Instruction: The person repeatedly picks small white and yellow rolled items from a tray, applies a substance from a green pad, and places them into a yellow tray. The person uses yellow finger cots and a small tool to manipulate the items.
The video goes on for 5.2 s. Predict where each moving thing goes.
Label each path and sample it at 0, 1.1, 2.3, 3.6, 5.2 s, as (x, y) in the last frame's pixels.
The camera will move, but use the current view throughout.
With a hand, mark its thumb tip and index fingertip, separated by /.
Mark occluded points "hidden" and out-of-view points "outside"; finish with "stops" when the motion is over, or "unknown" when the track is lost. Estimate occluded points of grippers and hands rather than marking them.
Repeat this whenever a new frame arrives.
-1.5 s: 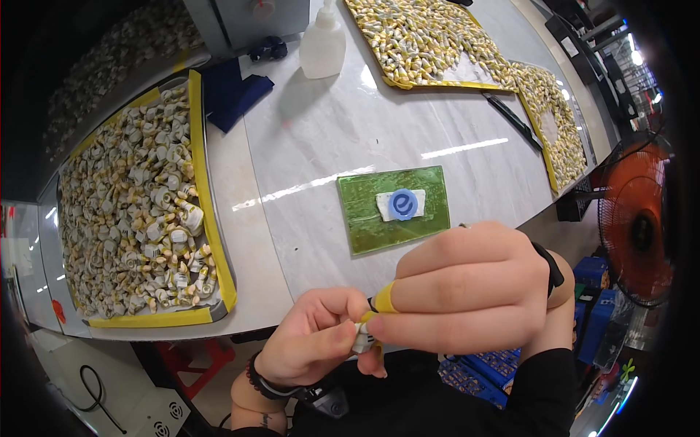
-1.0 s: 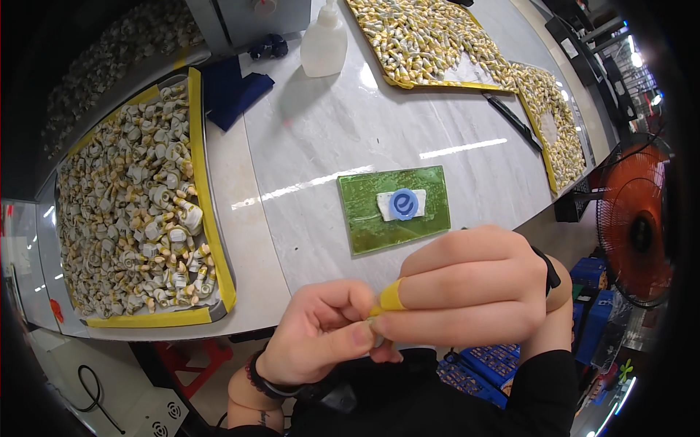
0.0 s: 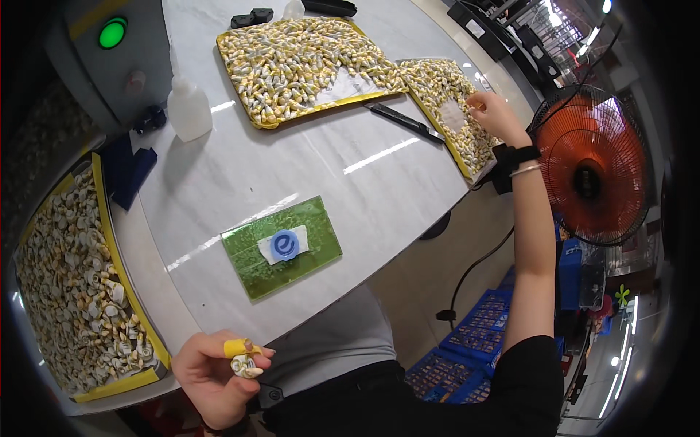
white and yellow figurine torso: (242, 366) (248, 370) (294, 384) (296, 369) hidden
small white and yellow figurine arm: (254, 373) (264, 376) (316, 387) (318, 384) hidden
small white and yellow figurine arm: hidden (288, 239) (298, 371) (303, 375) hidden
left hand: (253, 382)/(233, 349) (266, 389)/(243, 352) (331, 387)/(282, 370) (304, 377)/(292, 356) (60, 141)/(59, 127)
right hand: (472, 109)/(470, 103) (331, 240)/(304, 237) (307, 368)/(304, 367) (310, 379)/(301, 366) (403, 309)/(409, 300)

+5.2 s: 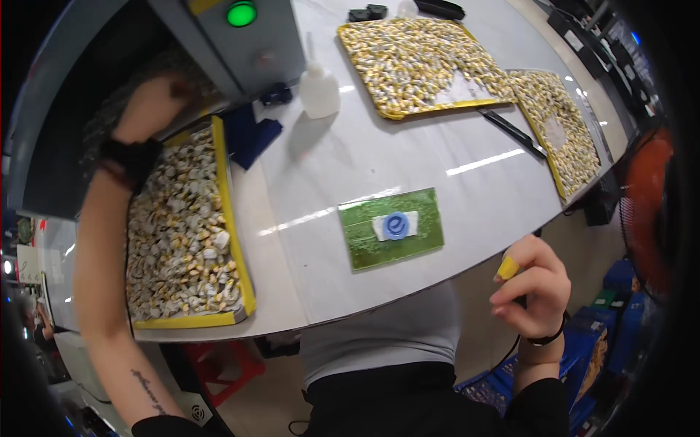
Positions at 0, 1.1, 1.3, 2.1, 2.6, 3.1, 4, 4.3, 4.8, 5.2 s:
white and yellow figurine torso: hidden (334, 347) (346, 345) (361, 339) (375, 340) (377, 342) (346, 314) (354, 315) (354, 321) (350, 320)
small white and yellow figurine arm: hidden (442, 166) (407, 235) (365, 324) (374, 329) (387, 348) (361, 318) (370, 320) (370, 328) (366, 330)
small white and yellow figurine arm: hidden hidden hidden hidden hidden hidden hidden (550, 108) (410, 223) (399, 271)
left hand: (184, 99)/(182, 87) (324, 361)/(341, 325) (332, 356)/(356, 327) (337, 331)/(368, 336) (361, 335)/(381, 329) (387, 358)/(375, 325) (355, 329)/(343, 300) (361, 330)/(351, 301) (360, 336)/(350, 307) (357, 338)/(341, 304)
right hand: (486, 307)/(494, 297) (459, 163)/(454, 155) (437, 232)/(424, 223) (400, 312)/(380, 313) (404, 322)/(384, 325) (408, 343)/(393, 339) (558, 123)/(560, 119) (552, 109)/(550, 103) (440, 228)/(426, 220) (423, 235)/(414, 225)

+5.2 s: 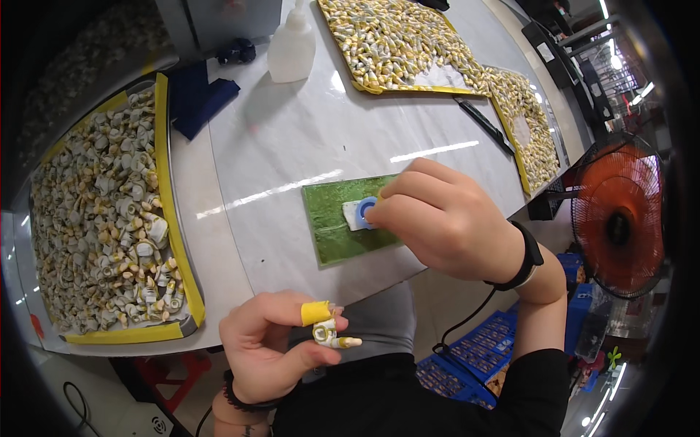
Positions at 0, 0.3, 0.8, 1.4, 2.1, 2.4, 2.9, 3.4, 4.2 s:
white and yellow figurine torso: (325, 333) (334, 344) (353, 362) (352, 350) (353, 379) hidden hidden hidden hidden
small white and yellow figurine arm: (347, 343) (358, 352) (377, 368) (371, 366) (367, 392) hidden hidden hidden hidden
small white and yellow figurine arm: (380, 271) (375, 330) (369, 349) (367, 346) (367, 381) hidden hidden hidden hidden
left hand: (341, 357)/(307, 312) (353, 361)/(325, 328) (371, 364)/(356, 348) (374, 348)/(352, 326) (345, 386)/(336, 361) (53, 250)/(44, 208) (93, 82)/(97, 62) (130, 393)/(130, 368) outside/(333, 408)
right hand: (396, 226)/(390, 214) (394, 313)/(391, 310) (372, 345)/(392, 344) (381, 342)/(381, 334) (391, 374)/(380, 355) (409, 352)/(407, 328) (446, 322)/(450, 306) (522, 115)/(519, 106) (522, 117)/(523, 112)

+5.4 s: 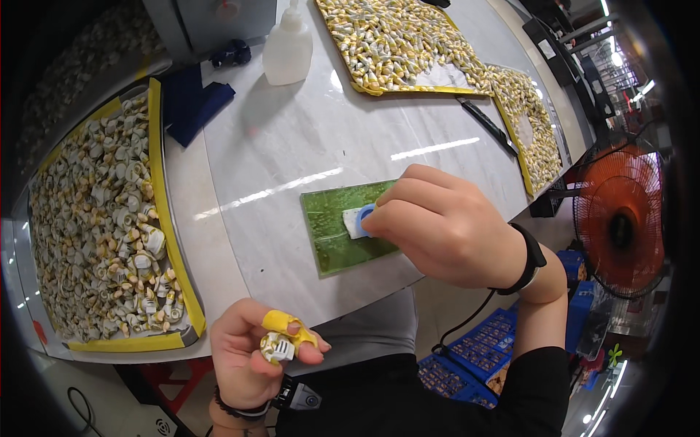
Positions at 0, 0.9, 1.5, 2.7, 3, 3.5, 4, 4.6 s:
white and yellow figurine torso: (277, 349) (358, 354) (335, 348) (354, 359) (359, 370) (329, 353) (303, 333) (310, 339)
small white and yellow figurine arm: hidden (358, 341) (408, 232) (366, 351) (371, 359) (351, 350) (322, 328) (334, 335)
small white and yellow figurine arm: hidden hidden hidden hidden hidden hidden (427, 65) (387, 221)
left hand: (257, 369)/(286, 325) (332, 337)/(367, 347) (356, 369)/(334, 322) (376, 364)/(349, 344) (378, 374)/(346, 352) (344, 375)/(324, 321) (302, 360)/(305, 303) (313, 366)/(317, 313)
right hand: (398, 236)/(387, 223) (383, 336)/(370, 334) (428, 235)/(430, 238) (375, 348)/(382, 348) (378, 355)/(385, 354) (488, 77)/(478, 55) (439, 59)/(439, 56) (418, 228)/(401, 220)

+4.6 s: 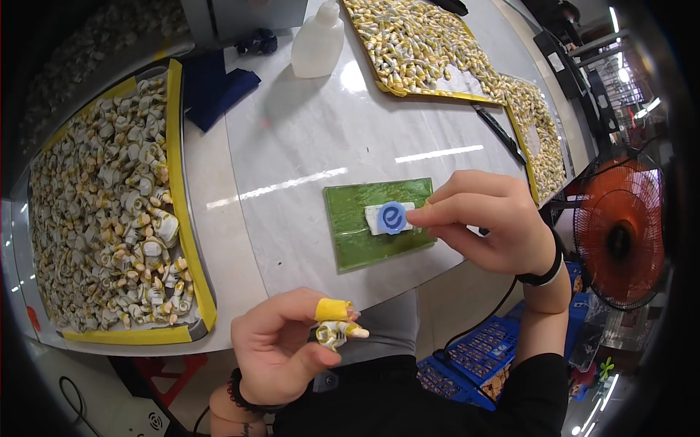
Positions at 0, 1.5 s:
white and yellow figurine torso: (329, 334) (390, 350)
small white and yellow figurine arm: (407, 220) (393, 334)
left hand: (333, 362)/(336, 309) (375, 332)/(388, 351)
right hand: (436, 228)/(422, 218) (414, 319)/(415, 325)

